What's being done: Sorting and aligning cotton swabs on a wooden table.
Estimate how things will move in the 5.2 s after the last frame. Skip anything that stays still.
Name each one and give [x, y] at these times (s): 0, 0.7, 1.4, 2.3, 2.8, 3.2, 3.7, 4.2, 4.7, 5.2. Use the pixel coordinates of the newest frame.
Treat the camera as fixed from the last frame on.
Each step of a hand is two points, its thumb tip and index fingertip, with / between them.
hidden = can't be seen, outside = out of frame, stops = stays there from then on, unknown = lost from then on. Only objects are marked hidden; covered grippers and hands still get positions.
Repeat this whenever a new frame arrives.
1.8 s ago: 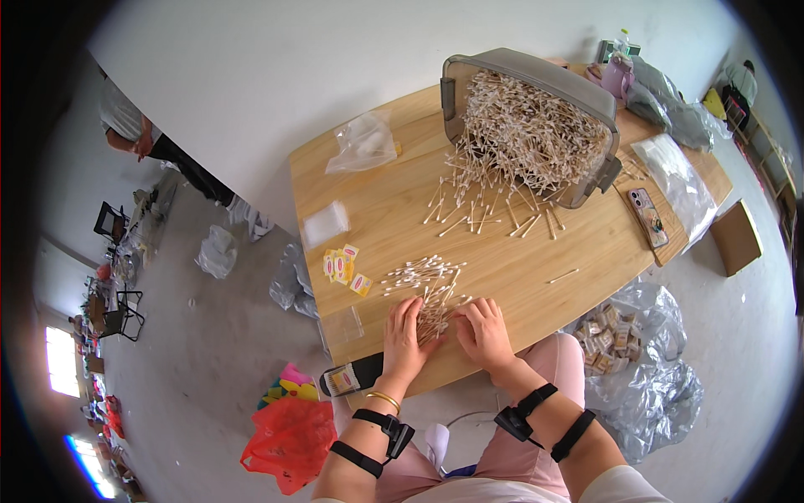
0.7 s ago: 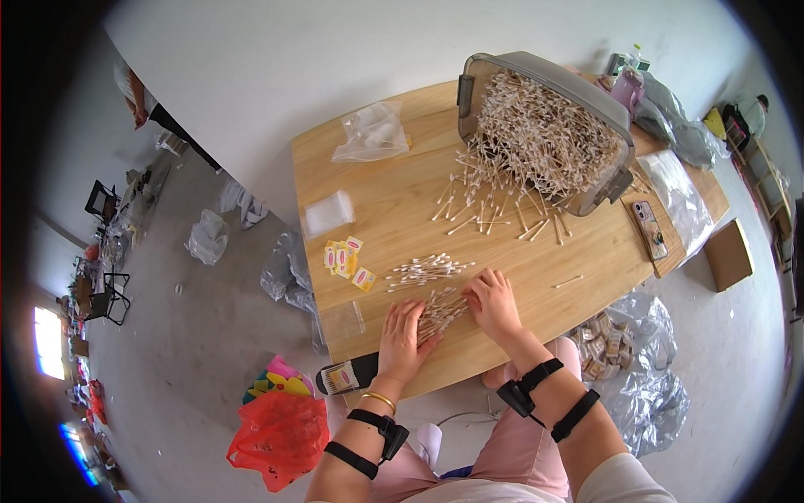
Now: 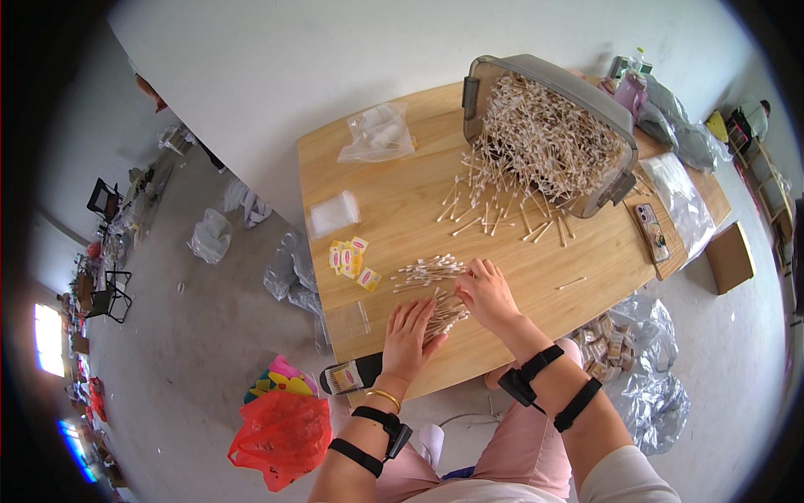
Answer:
left hand: [444, 335]/[433, 301] [444, 335]/[436, 306] [442, 337]/[430, 306] [456, 335]/[427, 293] [463, 353]/[430, 313] [457, 318]/[421, 278] [464, 350]/[426, 312] unknown
right hand: [462, 291]/[460, 289] [464, 296]/[461, 291] [472, 304]/[466, 291] [481, 301]/[482, 282] stops

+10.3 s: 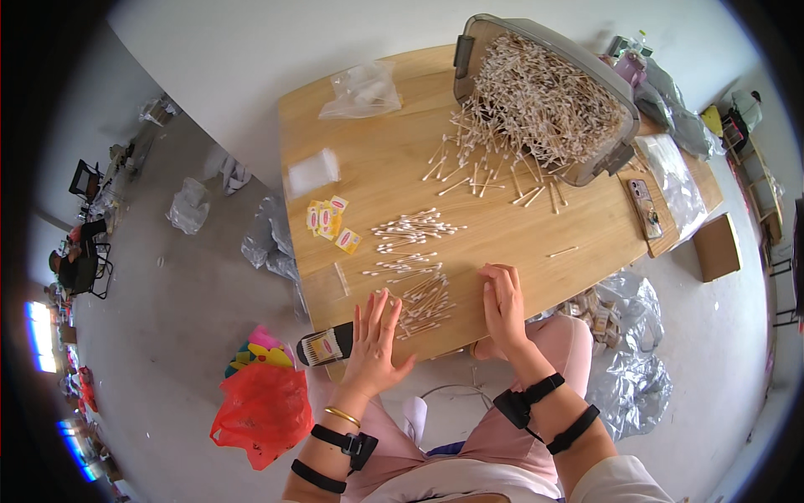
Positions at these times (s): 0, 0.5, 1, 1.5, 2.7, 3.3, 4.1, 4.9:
left hand: [411, 355]/[397, 299] [429, 335]/[420, 281] [436, 317]/[429, 271] [420, 310]/[404, 264] [428, 318]/[399, 268] [414, 318]/[384, 265] [423, 322]/[384, 273] [418, 321]/[397, 274]
right hand: [489, 284]/[484, 272] [530, 299]/[529, 288] [563, 352]/[563, 353] [496, 402]/[497, 401] [448, 399]/[456, 390] [471, 374]/[474, 379] [472, 368]/[474, 374] [507, 386]/[509, 390]

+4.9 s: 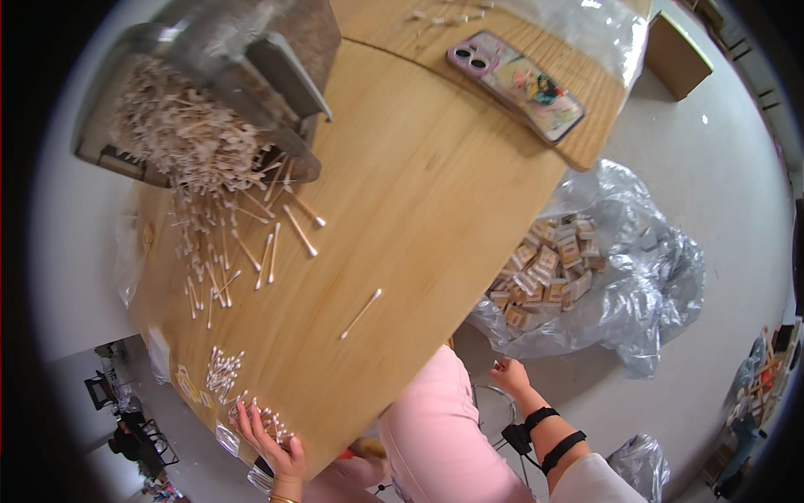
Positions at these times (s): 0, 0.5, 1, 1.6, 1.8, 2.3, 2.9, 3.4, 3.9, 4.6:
cotton swab: [496, 363] [478, 405] outside outside outside outside outside outside outside outside
left hand: [293, 438]/[249, 407] [297, 433]/[242, 414] outside outside outside outside outside outside outside outside
right hand: [489, 371]/[495, 370] [465, 409]/[471, 409] outside outside outside outside outside outside outside outside

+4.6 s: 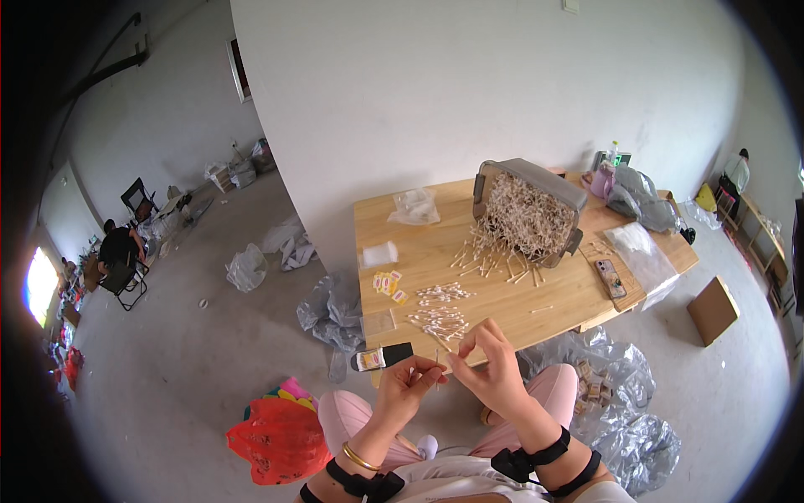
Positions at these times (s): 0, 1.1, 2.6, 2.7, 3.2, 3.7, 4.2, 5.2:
cotton swab: [437, 370] [403, 356] hidden hidden hidden hidden hidden hidden
left hand: [438, 370]/[441, 367] [406, 357]/[414, 354] [436, 355]/[433, 316] [438, 355]/[437, 312] [446, 349]/[438, 309] [439, 355]/[425, 313] [418, 340]/[422, 324] [411, 336]/[412, 332]
right hand: [449, 362]/[461, 344] [445, 398]/[451, 389] [475, 365]/[474, 355] [472, 348]/[471, 335] [471, 339]/[472, 333] [459, 350]/[461, 326] [443, 353]/[447, 317] unknown

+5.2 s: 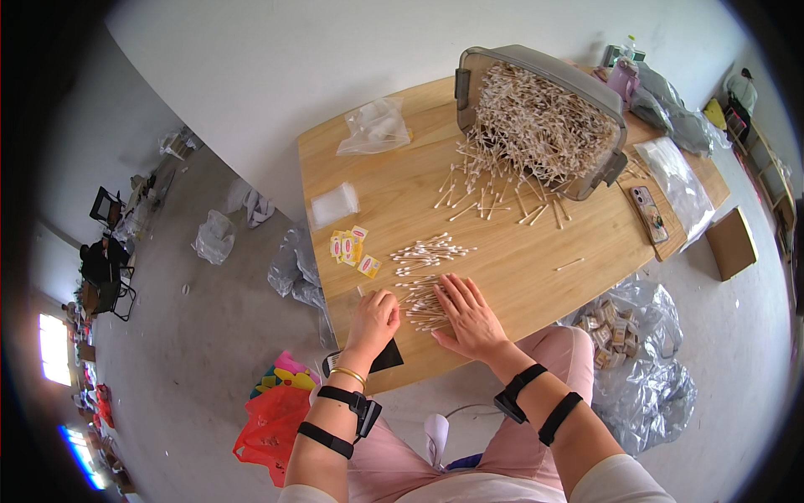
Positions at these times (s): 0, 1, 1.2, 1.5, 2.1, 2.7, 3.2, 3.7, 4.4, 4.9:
bunch of cotton swabs: hidden [423, 301] [425, 302] [424, 302] [413, 301] [441, 302] [431, 301] [428, 301] [424, 297] [409, 298]
left hand: [394, 314]/[393, 311] [400, 306]/[399, 302] [409, 309]/[405, 293] [419, 327]/[402, 292] [416, 310]/[386, 281] [450, 325]/[429, 286] [446, 323]/[423, 282] [432, 328]/[403, 278] [403, 320]/[397, 317] [390, 313]/[386, 308]

